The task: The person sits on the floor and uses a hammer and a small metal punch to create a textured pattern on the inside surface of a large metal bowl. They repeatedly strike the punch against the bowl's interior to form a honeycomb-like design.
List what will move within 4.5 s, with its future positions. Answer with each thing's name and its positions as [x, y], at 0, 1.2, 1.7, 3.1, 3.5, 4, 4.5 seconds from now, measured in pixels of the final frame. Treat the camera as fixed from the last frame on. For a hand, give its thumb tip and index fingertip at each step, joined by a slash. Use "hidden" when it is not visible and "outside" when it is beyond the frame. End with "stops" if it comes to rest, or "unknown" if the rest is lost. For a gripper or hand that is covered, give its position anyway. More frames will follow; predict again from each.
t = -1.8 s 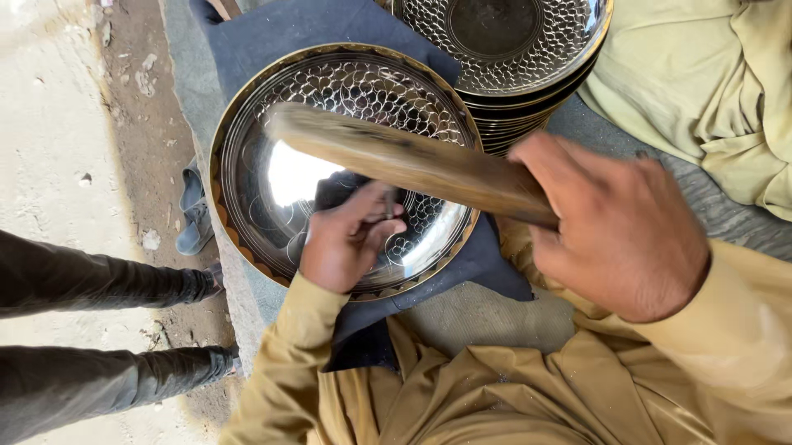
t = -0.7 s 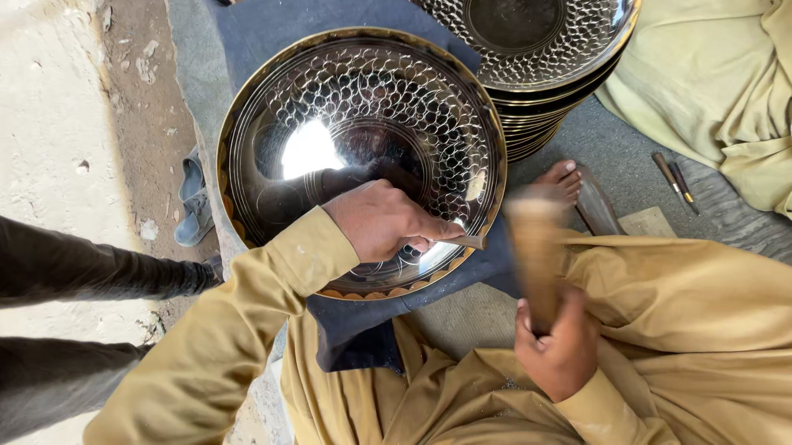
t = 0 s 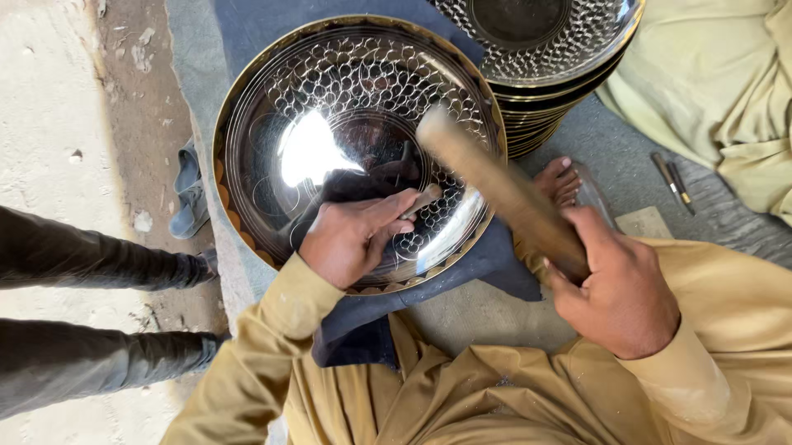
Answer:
wooden mallet stick: [514, 200] [559, 230] [552, 234] [479, 181] [508, 191] [537, 226] [477, 185]
small metal punch: [422, 200] [448, 215] [453, 224] [408, 199] [416, 207] [439, 220] [385, 208]
left hand: [401, 221]/[418, 188] [421, 227]/[453, 197] [422, 237]/[460, 211] [403, 221]/[407, 183] [404, 226]/[419, 191] [404, 228]/[443, 202] [393, 225]/[387, 199]
right hand: [552, 270]/[562, 211] [553, 300]/[563, 254] [521, 287]/[542, 263] [549, 236]/[546, 172] [562, 276]/[558, 220] [523, 285]/[541, 259] [534, 201]/[513, 163]

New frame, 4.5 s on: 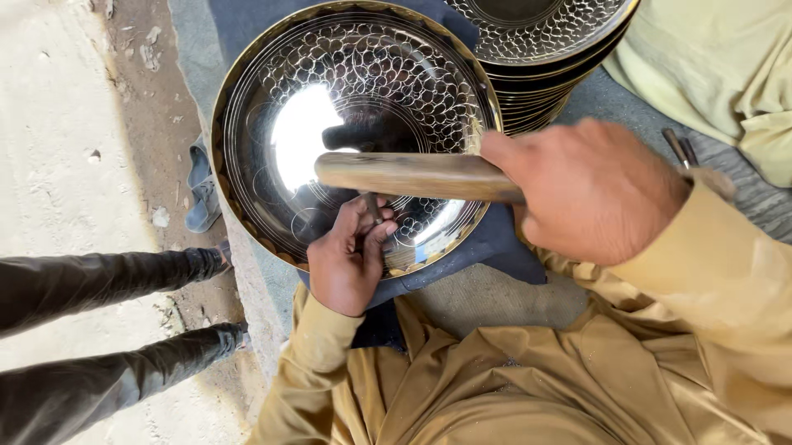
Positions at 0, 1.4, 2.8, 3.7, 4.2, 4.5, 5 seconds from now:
wooden mallet stick: [464, 178] [497, 215] [494, 236] [479, 148] [495, 235] [526, 264] [531, 232]
small metal punch: [374, 208] [418, 211] [419, 224] [392, 211] [429, 231] [448, 259] [432, 236]
left hand: [383, 225]/[375, 199] [406, 237]/[416, 199] [405, 242]/[422, 208] [392, 243]/[391, 194] [411, 253]/[436, 216] [418, 270]/[453, 249] [410, 263]/[442, 225]
right hand: [526, 191]/[500, 151] [543, 276]/[550, 229] [531, 279]/[545, 238] [539, 217]/[539, 148] [524, 282]/[536, 253] [521, 299]/[536, 267] [529, 286]/[553, 260]

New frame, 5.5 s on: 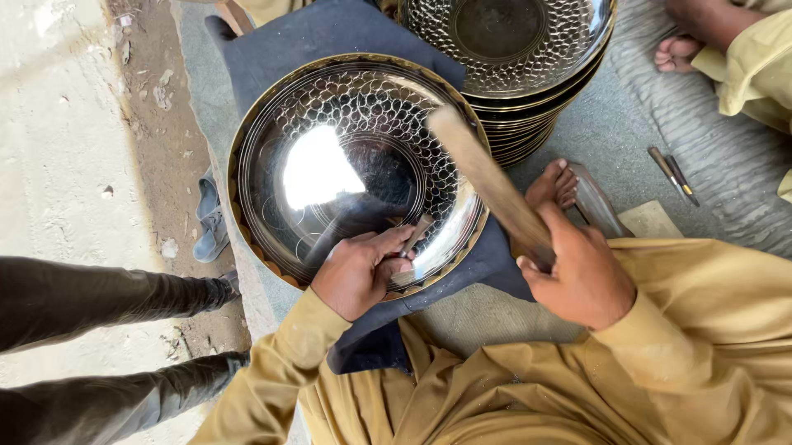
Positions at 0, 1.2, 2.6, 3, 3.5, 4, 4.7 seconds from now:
wooden mallet stick: [497, 192] [486, 218] [514, 183] [481, 198] [494, 234] [553, 232] [450, 193]
small metal punch: [416, 236] [408, 231] [415, 208] [403, 211] [422, 221] [422, 211] [380, 215]
left hand: [405, 263]/[415, 227] [398, 262]/[407, 216] [403, 230]/[416, 193] [400, 230]/[403, 190] [397, 241]/[426, 207] [409, 233]/[427, 196] [384, 226]/[375, 198]
right hand: [525, 261]/[522, 214] [522, 266]/[526, 216] [537, 252]/[556, 202] [556, 258]/[533, 192] [539, 296]/[540, 252] [530, 291]/[562, 266] [519, 233]/[500, 179]

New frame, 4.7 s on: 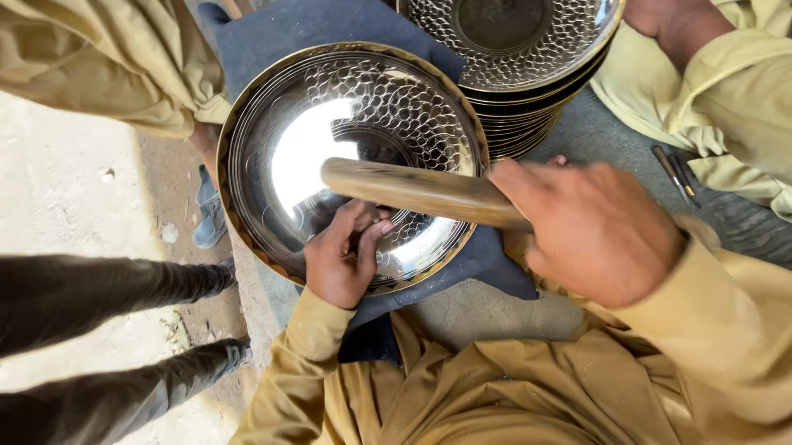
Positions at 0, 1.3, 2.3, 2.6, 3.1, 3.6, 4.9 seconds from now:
wooden mallet stick: [445, 195] [534, 234] [406, 186] [442, 187] [508, 244] [470, 229] [468, 160]
small metal punch: [375, 216] [404, 219] [324, 227] [340, 225] [409, 232] [396, 222] [276, 287]
left hand: [379, 227]/[370, 199] [400, 242]/[412, 201] [362, 234]/[342, 230] [365, 236]/[352, 222] [374, 243]/[402, 218] [361, 242]/[393, 210] [309, 296]/[277, 262]
right hand: [516, 236]/[496, 181] [527, 288]/[552, 259] [460, 186]/[437, 162] [502, 206]/[475, 168] [502, 288]/[524, 259] [519, 283]/[514, 233] [487, 215]/[498, 161]

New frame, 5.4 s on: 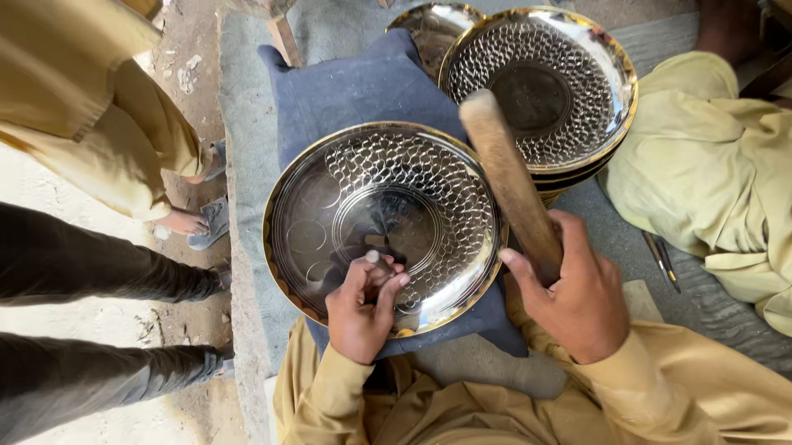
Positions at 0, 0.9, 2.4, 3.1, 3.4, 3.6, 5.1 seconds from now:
wooden mallet stick: [516, 192] [520, 277] [477, 251] [483, 264] [490, 293] [512, 314] [408, 238]
small metal punch: [377, 263] [419, 270] [353, 292] [401, 269] [424, 279] [445, 293] [345, 288]
left hand: [399, 277]/[384, 263] [401, 285]/[422, 255] [383, 284]/[356, 276] [404, 283]/[407, 253] [408, 288]/[434, 262] [399, 291]/[449, 282] [379, 287]/[357, 284]
right hand: [507, 257]/[534, 217] [553, 339]/[553, 288] [424, 264]/[431, 246] [550, 323]/[541, 266] [531, 349]/[540, 311] [503, 355]/[518, 328] [411, 244]/[418, 220]

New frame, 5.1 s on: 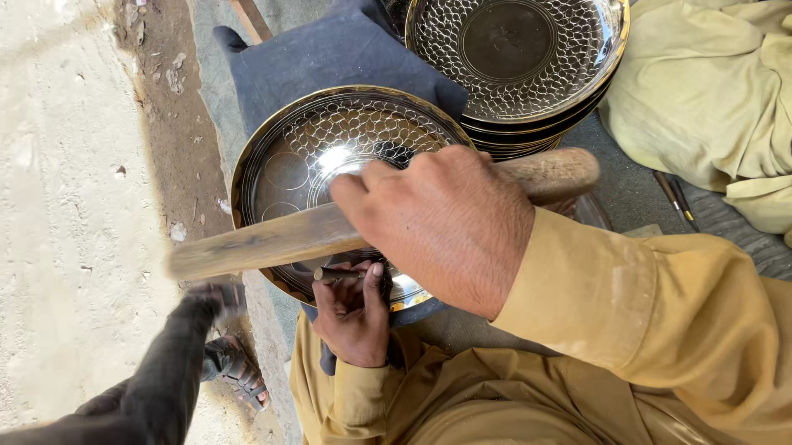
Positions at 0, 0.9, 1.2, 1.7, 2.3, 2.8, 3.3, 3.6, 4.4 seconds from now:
wooden mallet stick: [377, 219] [498, 240] [533, 290] [474, 209] [465, 214] [491, 209] [513, 237] [556, 290] [543, 230]
small metal punch: [339, 273] [410, 255] [432, 270] [357, 251] [363, 263] [371, 256] [419, 243] [446, 267] [373, 243]
left hand: [374, 267]/[351, 267] [408, 270]/[417, 243] [407, 278]/[443, 258] [386, 265]/[363, 252] [388, 267]/[366, 264] [398, 264]/[374, 250] [417, 268]/[420, 233] [423, 281]/[455, 255] [392, 259]/[389, 223]
right hand: [382, 224]/[385, 198] [546, 298]/[544, 248] [522, 331]/[538, 309] [516, 257]/[524, 219] [443, 218]/[430, 194] [516, 221]/[492, 190] [568, 296]/[566, 245] [540, 332]/[557, 305] [528, 287]/[555, 273]

